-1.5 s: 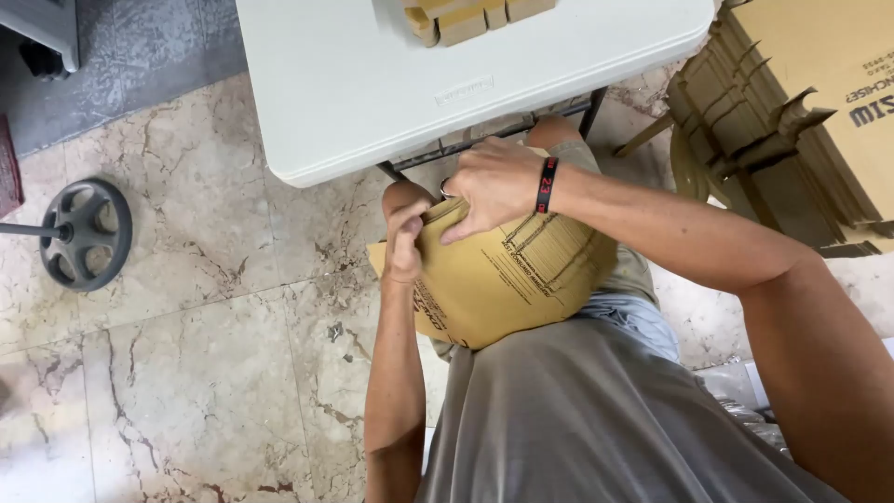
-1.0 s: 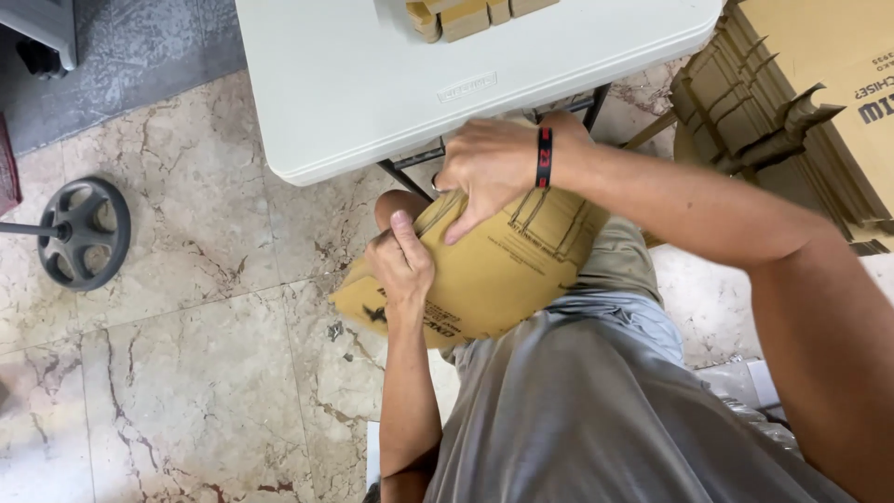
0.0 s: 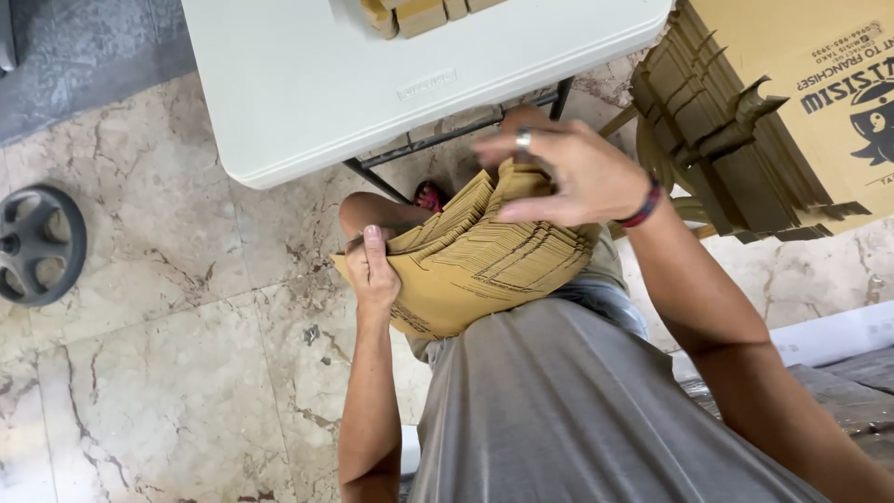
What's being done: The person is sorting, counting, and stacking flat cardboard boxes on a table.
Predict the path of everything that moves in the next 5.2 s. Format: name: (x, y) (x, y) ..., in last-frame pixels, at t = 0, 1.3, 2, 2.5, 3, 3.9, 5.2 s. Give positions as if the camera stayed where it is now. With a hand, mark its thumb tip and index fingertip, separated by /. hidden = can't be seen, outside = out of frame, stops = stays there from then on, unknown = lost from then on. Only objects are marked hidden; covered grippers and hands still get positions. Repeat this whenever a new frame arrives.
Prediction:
left hand: (367, 233)/(404, 249) (351, 260)/(388, 284) (350, 260)/(387, 283) (352, 256)/(390, 282) stops
right hand: (502, 215)/(480, 160) (537, 243)/(511, 244) (536, 274)/(510, 243) (533, 267)/(509, 243) (534, 259)/(517, 246) (526, 265)/(504, 236) (518, 238)/(492, 213)

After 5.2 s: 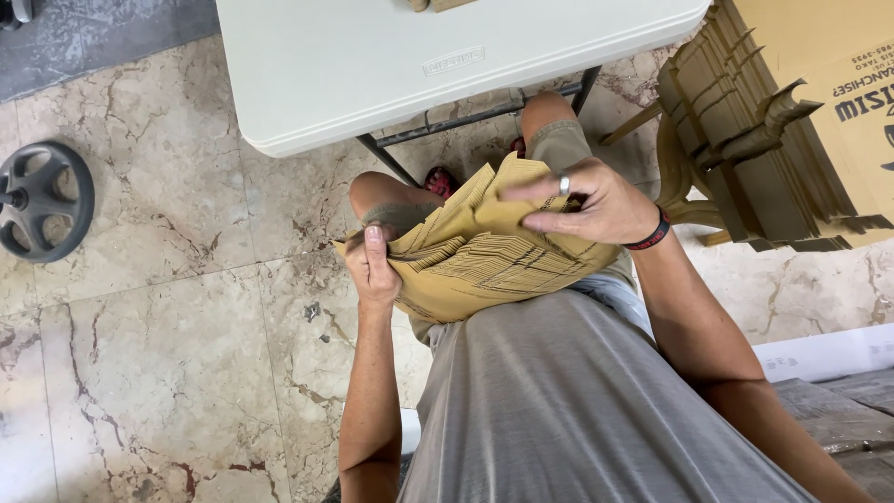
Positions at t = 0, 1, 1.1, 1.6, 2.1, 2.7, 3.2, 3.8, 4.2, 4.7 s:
bundle of flat printed cardboard boxes: (482, 251) (474, 248) (474, 249) (475, 247) (470, 246) (461, 247) stops
right hand: (532, 224)/(509, 196) (524, 227)/(505, 216) (530, 227)/(505, 214) (520, 248)/(505, 212) (516, 213)/(486, 207) (505, 247)/(483, 194) (495, 254)/(466, 215) (479, 216)/(464, 193) (492, 271)/(458, 214) (484, 254)/(460, 213)

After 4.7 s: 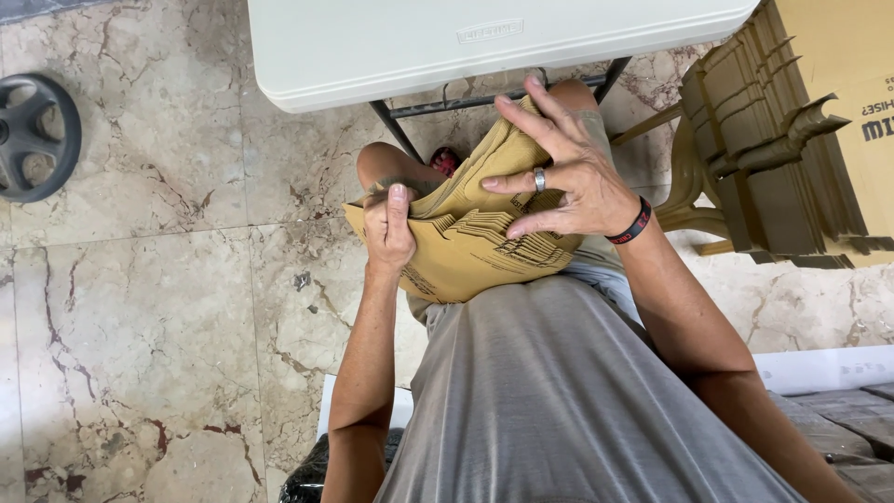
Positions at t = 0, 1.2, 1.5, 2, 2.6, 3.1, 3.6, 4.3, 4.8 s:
bundle of flat printed cardboard boxes: (475, 224) (489, 216) (504, 217) (490, 221) (499, 219) (425, 257) (460, 220) (477, 212) (533, 180)
single flat printed cardboard box: (852, 105) (852, 105) (893, 89) (890, 90) outside (565, 181) (493, 176) (503, 213) (567, 169)
left hand: (399, 189)/(406, 228) (392, 186)/(403, 215) (444, 210)/(420, 220) (441, 201)/(417, 215) (460, 225)/(437, 176) (463, 169)/(452, 154) (427, 142)/(441, 148) (449, 235)/(463, 191) (521, 163)/(561, 121)
right hand: (505, 232)/(487, 186) (749, 106)/(851, 48) outside outside outside (548, 227)/(558, 230) (500, 231)/(497, 258) (607, 157)/(633, 104) unknown

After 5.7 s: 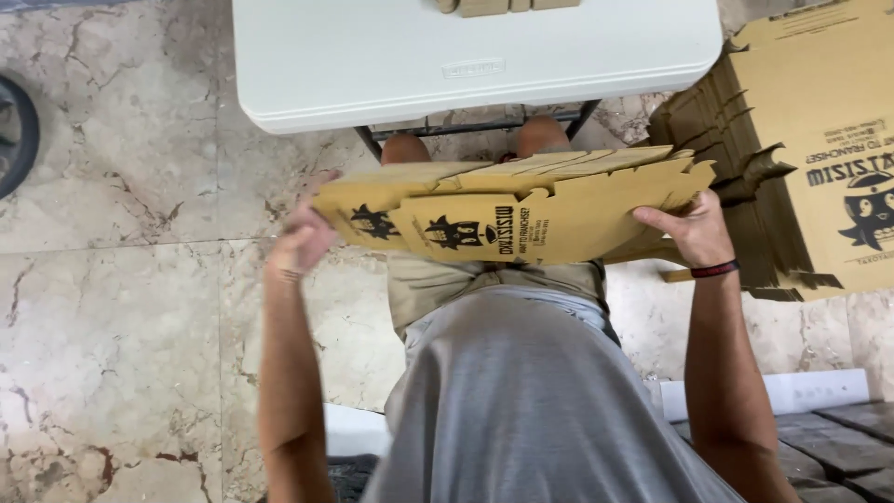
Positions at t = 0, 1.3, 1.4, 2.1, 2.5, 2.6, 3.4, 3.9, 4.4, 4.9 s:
bundle of flat printed cardboard boxes: (503, 207) (501, 194) (502, 192) (509, 184) outside outside outside outside outside outside
left hand: (333, 234)/(335, 190) (400, 228)/(362, 183) (397, 229)/(362, 187) (390, 237)/(384, 221) outside outside outside outside outside (462, 4)/(421, 2)
right hand: (634, 217)/(645, 194) (606, 211)/(636, 172) (608, 199)/(643, 152) (641, 199)/(642, 195) outside outside outside outside outside outside

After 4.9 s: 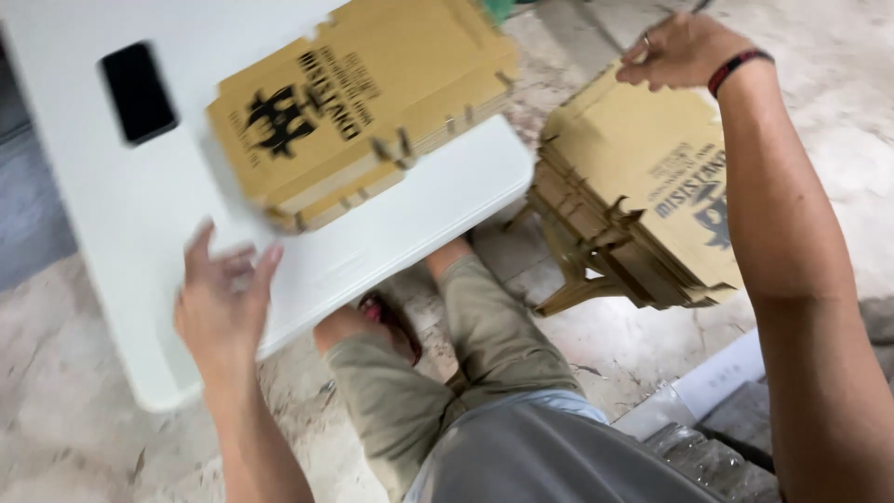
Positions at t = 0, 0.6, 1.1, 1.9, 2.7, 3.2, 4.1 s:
bundle of flat printed cardboard boxes: (657, 175) (660, 171) (655, 171) (654, 171) (695, 177) (620, 305) (457, 361)
left hand: (292, 253)/(261, 255) (684, 258)/(632, 244) (708, 245)/(652, 232) (705, 236)/(687, 234) (663, 268)/(620, 260) (472, 349)/(389, 267) (372, 427)/(306, 384)
right hand: (617, 80)/(625, 74) (702, 159)/(730, 150) (702, 160)/(743, 152) (699, 161)/(746, 159) (748, 175)/(763, 188) (758, 328)/(774, 319) (541, 325)/(540, 300)

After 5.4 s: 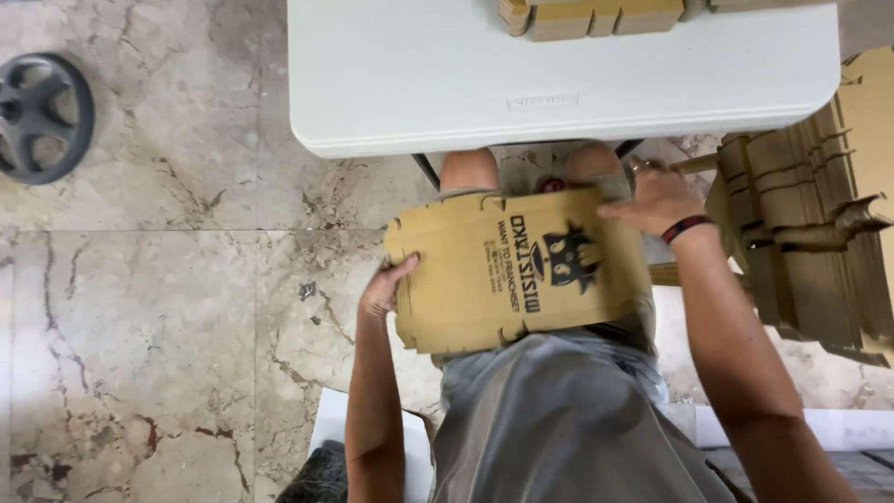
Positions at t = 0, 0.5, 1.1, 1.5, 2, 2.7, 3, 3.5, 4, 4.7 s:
bundle of flat printed cardboard boxes: (514, 270) (513, 273) (535, 276) (519, 308) (501, 314) (498, 319) (524, 315) (530, 359) (531, 360) (536, 368)
left hand: (425, 253)/(424, 245) (407, 263)/(410, 261) (387, 255)/(370, 226) (471, 217)/(472, 254) (448, 232)/(452, 256) (431, 233)/(427, 277) (415, 257)/(414, 294) (401, 283)/(415, 318) stops
right hand: (591, 222)/(636, 174) (528, 199)/(568, 205) (547, 229)/(581, 204) (494, 287)/(544, 269) (471, 307)/(502, 272) (451, 310)/(493, 285) (619, 258)/(572, 251) (602, 369)/(590, 361) (605, 364)/(598, 360) (619, 385)/(580, 362)

